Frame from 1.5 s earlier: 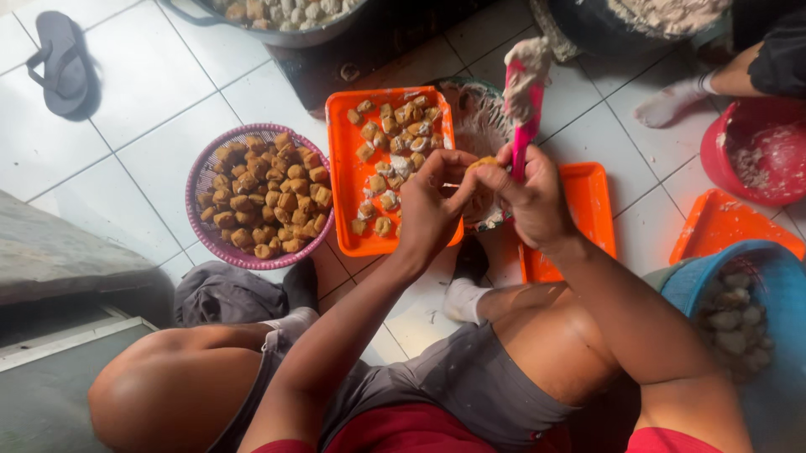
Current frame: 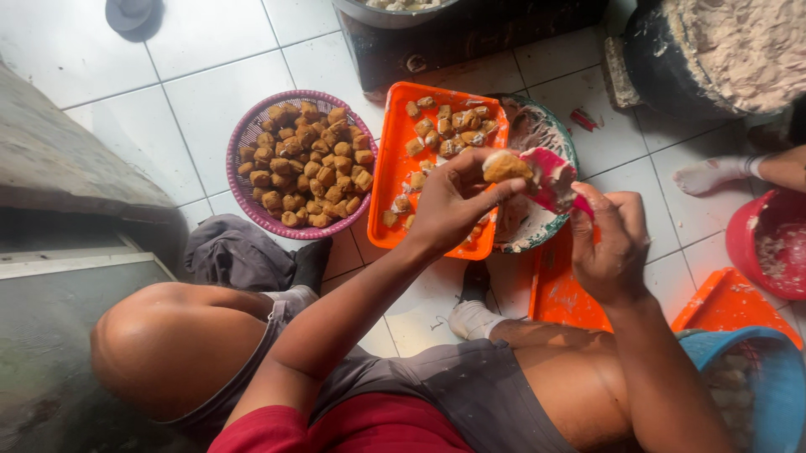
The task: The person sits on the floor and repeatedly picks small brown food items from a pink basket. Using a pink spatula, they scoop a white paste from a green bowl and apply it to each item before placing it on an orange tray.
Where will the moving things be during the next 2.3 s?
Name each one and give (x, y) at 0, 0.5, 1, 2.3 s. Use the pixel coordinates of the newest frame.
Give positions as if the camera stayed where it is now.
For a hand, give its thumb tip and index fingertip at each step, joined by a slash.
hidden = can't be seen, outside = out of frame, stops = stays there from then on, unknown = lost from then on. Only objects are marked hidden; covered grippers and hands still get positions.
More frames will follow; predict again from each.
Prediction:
pink spatula: (555, 186) (600, 167) (641, 163) (530, 171)
small brown fried tofu piece: (505, 166) (400, 158) hidden hidden
left hand: (516, 188)/(518, 159) (413, 160)/(404, 153) (333, 141)/(320, 120) (317, 186)/(309, 173)
right hand: (579, 206)/(581, 185) (610, 198)/(614, 189) (636, 198)/(613, 189) (529, 184)/(523, 185)

